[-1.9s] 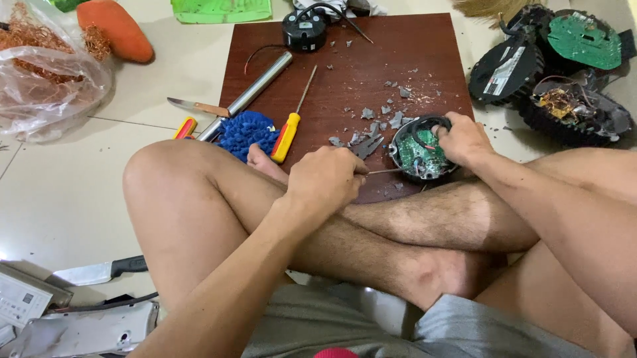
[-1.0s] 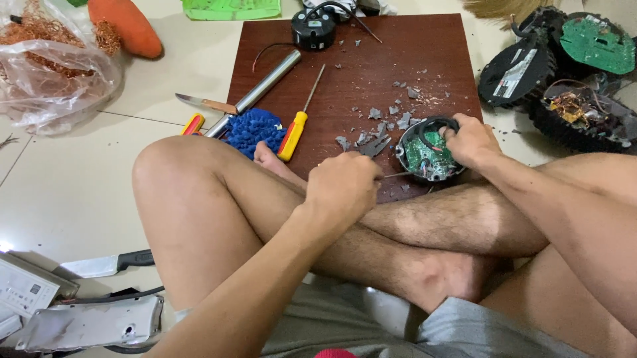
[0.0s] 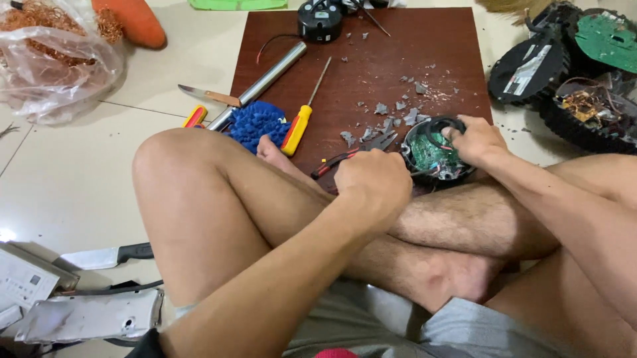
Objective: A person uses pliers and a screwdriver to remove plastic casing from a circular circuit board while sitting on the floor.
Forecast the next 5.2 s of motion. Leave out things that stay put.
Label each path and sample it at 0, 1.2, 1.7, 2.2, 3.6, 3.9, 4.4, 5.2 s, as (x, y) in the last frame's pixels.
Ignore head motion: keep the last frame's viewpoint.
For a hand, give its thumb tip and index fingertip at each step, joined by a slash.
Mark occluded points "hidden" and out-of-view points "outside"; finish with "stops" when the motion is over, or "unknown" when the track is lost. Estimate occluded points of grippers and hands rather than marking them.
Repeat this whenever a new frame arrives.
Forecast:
thin screwdriver with dark blue handle: (413, 174) hidden (401, 189) (380, 174) hidden (403, 175) (398, 179) (412, 174)
left hand: (392, 180)/(386, 185) (409, 178)/(402, 181) (393, 192)/(376, 199) (379, 182)/(387, 175) (421, 206)/(414, 190) (391, 190)/(389, 186) (390, 184)/(396, 187) (408, 194)/(402, 181)
right hand: (449, 131)/(448, 131) (427, 139)/(457, 132) (431, 135)/(456, 125) (447, 115)/(458, 117) (444, 114)/(461, 125) (447, 115)/(461, 116) (447, 116)/(462, 115) (455, 118)/(473, 118)

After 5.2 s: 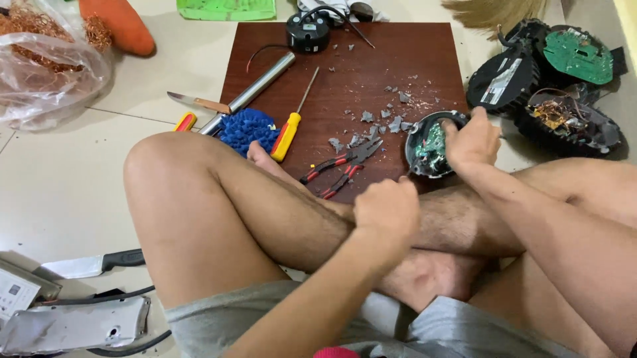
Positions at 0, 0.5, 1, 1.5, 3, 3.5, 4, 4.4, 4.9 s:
round black casing with green circuit board: (436, 145) (433, 149) (431, 148) (431, 147) (431, 160) (431, 160) (413, 158) (414, 155) (418, 152)
thin screwdriver with dark blue handle: (408, 176) (403, 175) (401, 172) (387, 166) (334, 124) stops
pliers with red and black handles: (348, 162) (348, 162) (348, 162) (348, 162) (399, 134) (402, 144) (400, 154) (403, 171) (413, 181)
left hand: (403, 196)/(397, 184) (387, 203)/(387, 204) (381, 193)/(383, 195) (379, 186)/(381, 187) (371, 145)/(366, 136) (377, 145)/(371, 132) (365, 167)/(357, 157) (374, 195)/(366, 191) (397, 188)/(393, 198)
right hand: (449, 124)/(466, 124) (443, 127)/(461, 125) (444, 129)/(460, 127) (444, 128)/(464, 125) (426, 161)/(428, 150) (446, 136)/(459, 129) (432, 130)/(439, 130) (428, 123)/(433, 125) (430, 118)/(433, 124)

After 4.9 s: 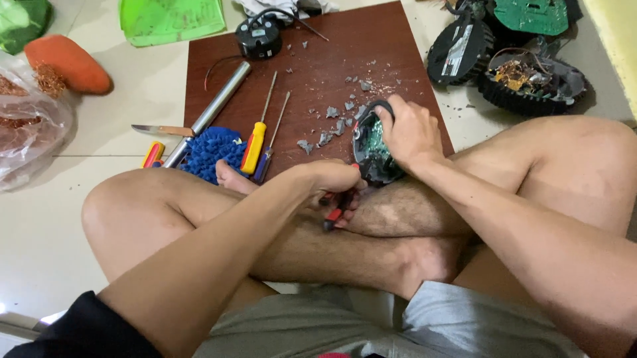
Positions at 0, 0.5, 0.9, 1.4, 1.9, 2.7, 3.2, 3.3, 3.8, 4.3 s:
round black casing with green circuit board: (376, 145) (371, 151) (380, 127) (376, 141) (362, 144) (364, 155) (366, 160) (364, 160) (359, 160) (353, 163)
pliers with red and black handles: (348, 186) (347, 203) (343, 160) (360, 178) (353, 179) (335, 183) (316, 171) (316, 168) (303, 152) (310, 143)
left hand: (362, 185)/(359, 196) (357, 209)/(355, 210) (336, 185)/(331, 183) (375, 186)/(371, 191) (357, 172)/(360, 183) (334, 203)/(309, 178) (300, 184)/(298, 159) (297, 178)/(296, 159) (281, 154)/(279, 140) (295, 143)/(295, 116)
right hand: (380, 111)/(385, 115) (364, 116)/(370, 129) (397, 95)/(398, 88) (375, 107)/(385, 115) (356, 112)/(368, 128) (384, 133)/(391, 99) (351, 152)/(369, 122) (354, 157)/(369, 122) (346, 148)/(374, 126) (356, 148)/(369, 132)

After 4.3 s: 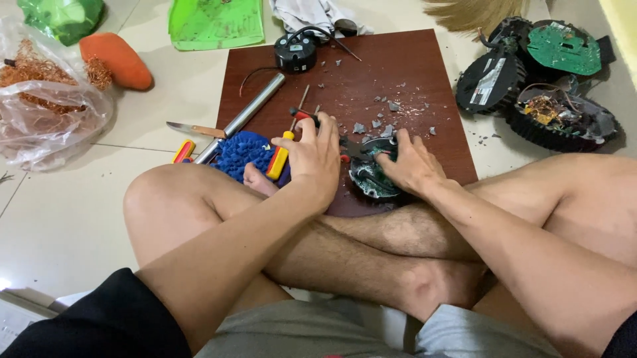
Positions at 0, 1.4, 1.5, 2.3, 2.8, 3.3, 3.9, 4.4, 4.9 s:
round black casing with green circuit board: (378, 171) (377, 170) (377, 171) (381, 171) (389, 168) (385, 157) (381, 170) (388, 172) (383, 174)
pliers with red and black handles: (341, 147) (342, 151) (343, 153) (347, 167) (362, 196) (356, 183) (363, 176) (343, 178) (350, 160)
left hand: (326, 146)/(328, 120) (328, 151)/(327, 128) (327, 148)/(329, 131) (336, 174)/(326, 172) (386, 187)/(377, 191) (376, 177)/(374, 178) (358, 194)/(351, 197) (337, 178)/(328, 176) (341, 161)/(327, 158)
right hand: (384, 157)/(397, 143) (389, 157)/(391, 138) (390, 158)/(387, 137) (388, 145)/(387, 140) (396, 134)/(397, 132) (402, 127)/(404, 124) (392, 139)/(396, 134) (375, 152)/(405, 141) (380, 156)/(394, 148)

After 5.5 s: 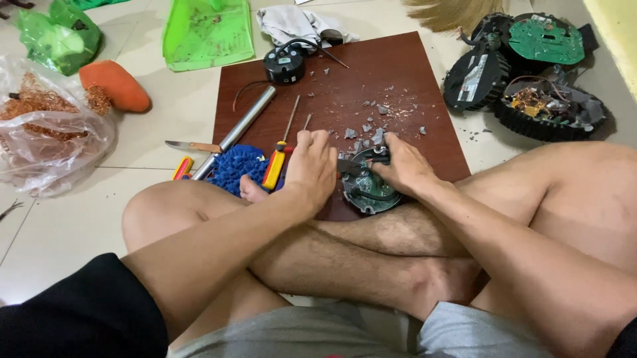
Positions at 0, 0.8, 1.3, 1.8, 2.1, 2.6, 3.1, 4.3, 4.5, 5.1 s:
round black casing with green circuit board: (372, 182) (374, 180) (370, 176) (370, 168) (374, 175) (366, 181) (364, 180) (371, 173) (371, 173) (374, 169)
pliers with red and black handles: (337, 165) (344, 211) (348, 207) (351, 205) (344, 189) (329, 169) (333, 160) (338, 213) (344, 208) (345, 200)
left hand: (328, 169)/(320, 160) (366, 201)/(360, 208) (369, 194)/(362, 199) (374, 201)/(372, 210) (332, 189)/(325, 188) (312, 171)/(309, 173) (317, 152)/(315, 147) (357, 212)/(350, 216) (362, 202)/(360, 202) (351, 182)/(355, 180)
right hand: (375, 170)/(383, 150) (375, 152)/(382, 150) (370, 148)/(377, 148) (382, 138)/(389, 137) (372, 143)/(383, 143) (360, 169)/(381, 156) (362, 173)/(375, 157) (373, 152)/(375, 144) (377, 149)/(377, 140) (374, 152)/(380, 151)

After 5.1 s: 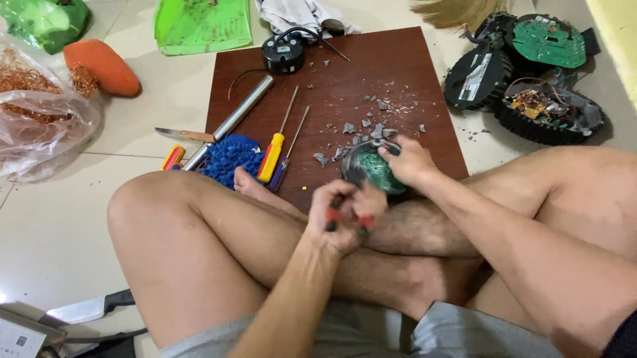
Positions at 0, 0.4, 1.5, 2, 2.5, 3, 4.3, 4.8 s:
round black casing with green circuit board: (376, 168) (382, 164) (382, 176) (383, 180) (378, 180) (376, 180) (373, 181) (371, 177)
pliers with red and black handles: (350, 198) (335, 181) (336, 175) (346, 159) (332, 164) (343, 171) (322, 178) (340, 178)
left hand: (357, 180)/(360, 178) (354, 179)/(355, 181) (336, 175)/(330, 175) (346, 173)/(333, 155) (348, 179)/(338, 161) (333, 176)/(329, 160) (340, 188)/(328, 179) (353, 182)/(340, 191)
right hand: (377, 151)/(383, 150) (390, 147)/(400, 140) (380, 156)/(397, 150) (379, 162)/(396, 153) (380, 166)/(392, 155) (381, 168)/(381, 150) (379, 169)/(371, 168) (376, 152)/(375, 140)

